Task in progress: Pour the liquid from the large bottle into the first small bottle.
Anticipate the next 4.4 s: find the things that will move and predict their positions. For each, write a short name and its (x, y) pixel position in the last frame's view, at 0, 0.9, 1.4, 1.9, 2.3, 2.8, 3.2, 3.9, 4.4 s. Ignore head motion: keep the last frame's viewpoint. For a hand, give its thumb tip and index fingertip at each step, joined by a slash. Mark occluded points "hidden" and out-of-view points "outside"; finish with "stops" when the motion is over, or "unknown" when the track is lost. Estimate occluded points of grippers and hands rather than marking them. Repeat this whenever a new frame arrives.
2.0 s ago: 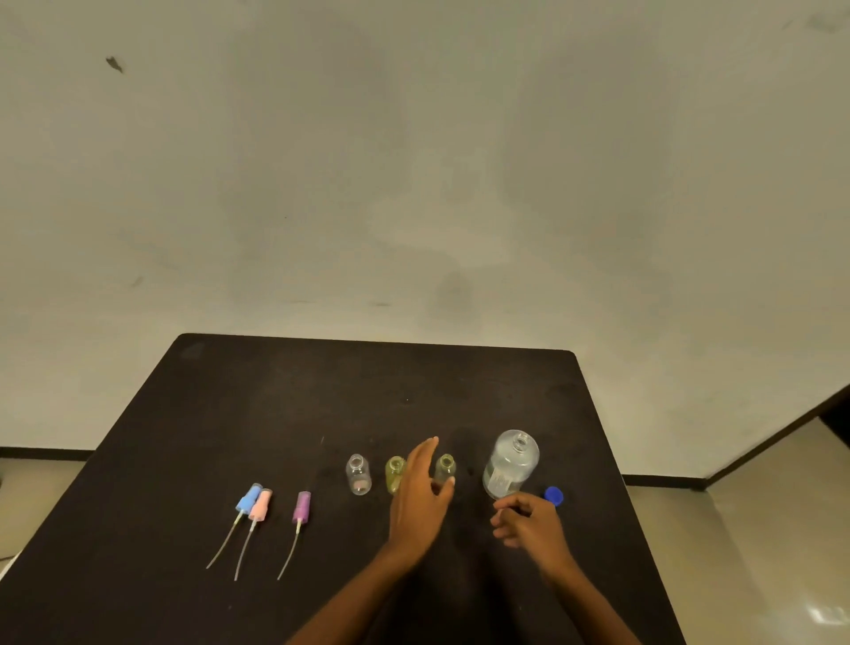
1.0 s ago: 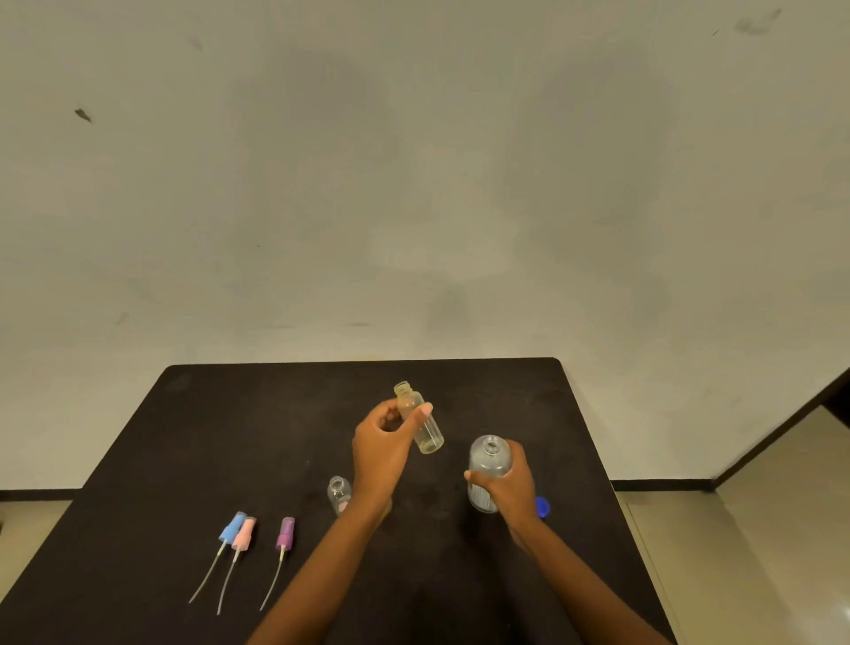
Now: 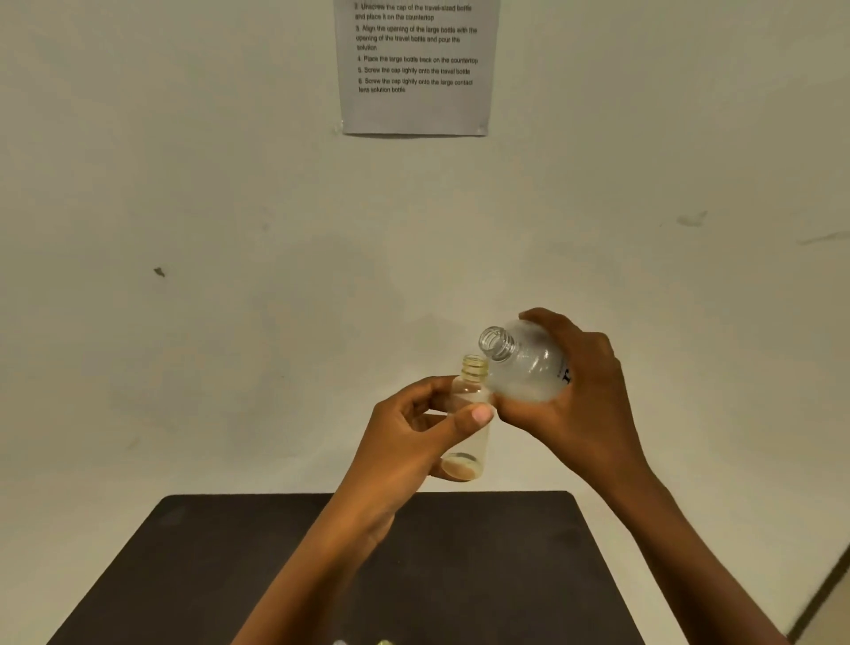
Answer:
large clear plastic bottle: (534, 363) (548, 353) (550, 352) (550, 349) (550, 347) (550, 346) (551, 344) stops
right hand: (484, 394)/(518, 313) (496, 390)/(518, 301) (502, 385)/(518, 300) (500, 383)/(517, 297) (502, 382)/(513, 295) (502, 378)/(514, 294) (504, 378)/(514, 294) stops

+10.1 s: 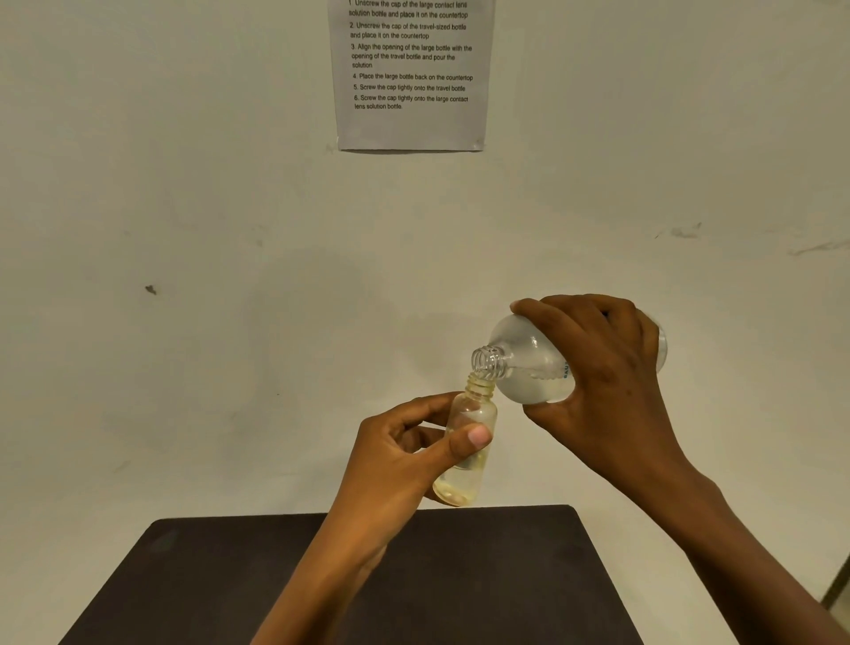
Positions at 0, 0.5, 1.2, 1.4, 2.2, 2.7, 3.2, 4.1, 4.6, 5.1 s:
left hand: (486, 436)/(482, 394) (485, 437)/(482, 398) (505, 432)/(483, 397) (500, 426)/(483, 397) (486, 437)/(483, 393) stops

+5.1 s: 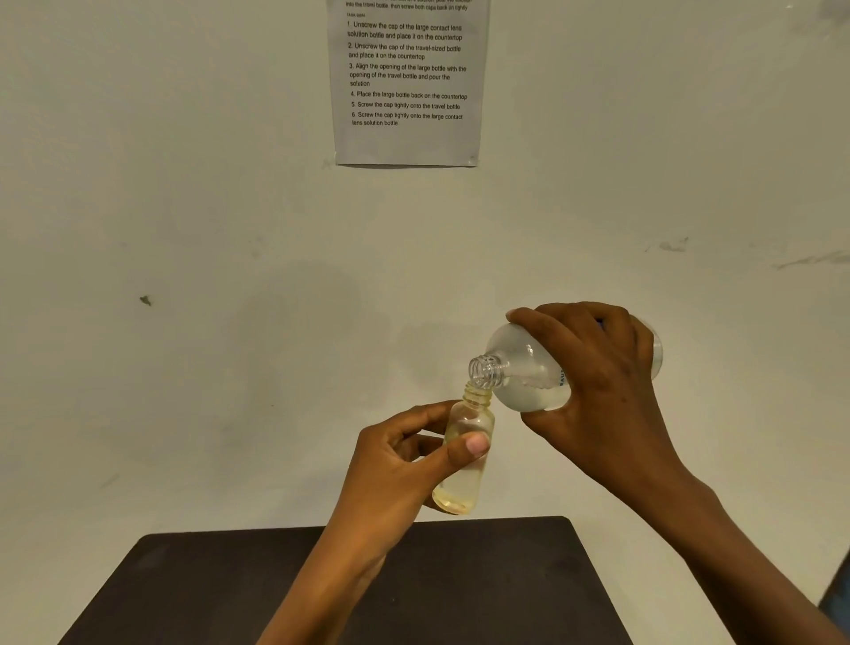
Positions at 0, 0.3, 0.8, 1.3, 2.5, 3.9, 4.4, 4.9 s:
large clear plastic bottle: (559, 363) (558, 363) (558, 363) (556, 364) (560, 360) (529, 431) (517, 614) outside
small pale translucent bottle: (465, 448) (464, 448) (464, 449) (463, 449) (464, 449) (464, 485) (450, 620) outside
left hand: (483, 442)/(479, 401) (483, 443)/(481, 405) (483, 444)/(479, 402) (483, 443)/(476, 402) (484, 441)/(479, 402) (480, 483)/(468, 440) (462, 629)/(449, 589) outside
right hand: (511, 396)/(515, 312) (511, 397)/(514, 313) (509, 397)/(514, 313) (510, 398)/(513, 313) (515, 394)/(515, 311) (488, 465)/(504, 382) (483, 618)/(513, 559) outside

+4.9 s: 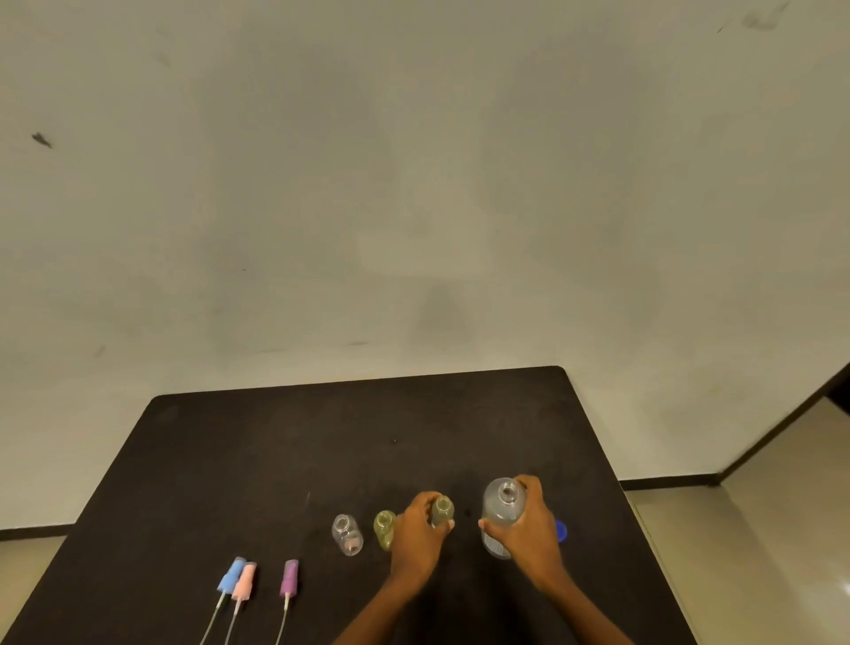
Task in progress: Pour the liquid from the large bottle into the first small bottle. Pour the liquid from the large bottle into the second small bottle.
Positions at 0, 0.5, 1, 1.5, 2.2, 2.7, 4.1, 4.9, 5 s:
large clear plastic bottle: (503, 516) (507, 518) (505, 518) (505, 519) (514, 501) (575, 286) (594, 164) (602, 150) (601, 149)
small yellow translucent bottle: (384, 529) (384, 529) (384, 529) (391, 525) (422, 446) (443, 332) (455, 282) stops
left hand: (449, 527)/(449, 504) (446, 537)/(444, 508) (405, 519)/(389, 487) (401, 533)/(389, 497) (423, 435)/(404, 413) (460, 307)/(447, 243) (488, 278)/(465, 193) stops
right hand: (477, 527)/(508, 483) (482, 535)/(509, 488) (482, 536)/(508, 488) (482, 536)/(509, 485) (486, 505)/(520, 466) (513, 308)/(583, 218) (515, 221)/(569, 71) (519, 210)/(563, 54) (518, 208)/(562, 50)

